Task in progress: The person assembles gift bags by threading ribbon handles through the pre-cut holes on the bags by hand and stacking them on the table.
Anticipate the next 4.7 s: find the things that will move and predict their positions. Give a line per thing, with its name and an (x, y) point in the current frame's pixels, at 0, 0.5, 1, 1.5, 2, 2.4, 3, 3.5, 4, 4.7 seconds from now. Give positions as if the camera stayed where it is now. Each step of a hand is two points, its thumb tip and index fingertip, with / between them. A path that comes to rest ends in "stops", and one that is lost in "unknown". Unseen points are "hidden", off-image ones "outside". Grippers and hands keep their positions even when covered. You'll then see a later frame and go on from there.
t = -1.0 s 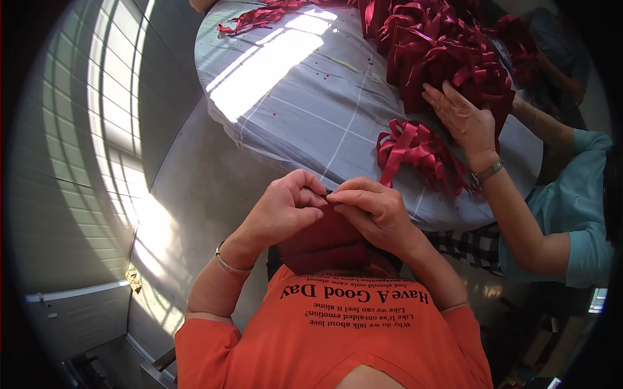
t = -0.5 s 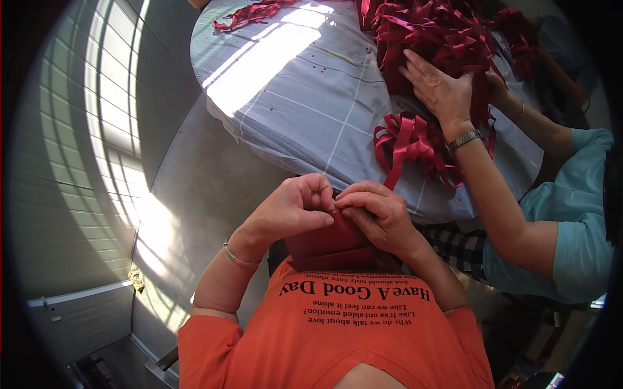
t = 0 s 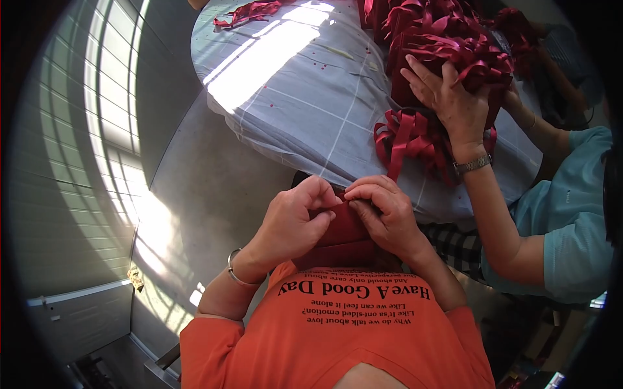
dark red paper gift bag: (339, 233) (338, 239) (336, 232) (337, 233) (337, 250) (357, 245) (357, 249) (364, 247) (367, 243) (366, 231)
red satin ribbon handle: (394, 168) (392, 168) (387, 172) (389, 178) (389, 178) (400, 153) (381, 218) (383, 221) (389, 221) (377, 198)
left hand: (328, 217)/(327, 204) (333, 218)/(329, 203) (338, 211)/(332, 204) (331, 212)/(334, 203) (336, 211)/(339, 201) (345, 225)/(343, 215) (344, 234)/(338, 225) (348, 242)/(344, 232) (353, 241)/(351, 231) (347, 217)/(349, 208)
right hand: (353, 202)/(352, 196) (352, 205)/(350, 200) (353, 214)/(356, 207) (352, 216)/(353, 210) (346, 214)/(350, 210) (357, 200)/(348, 190) (348, 215)/(325, 209) (344, 224)/(323, 214) (357, 224)/(339, 215) (358, 128)/(357, 113)

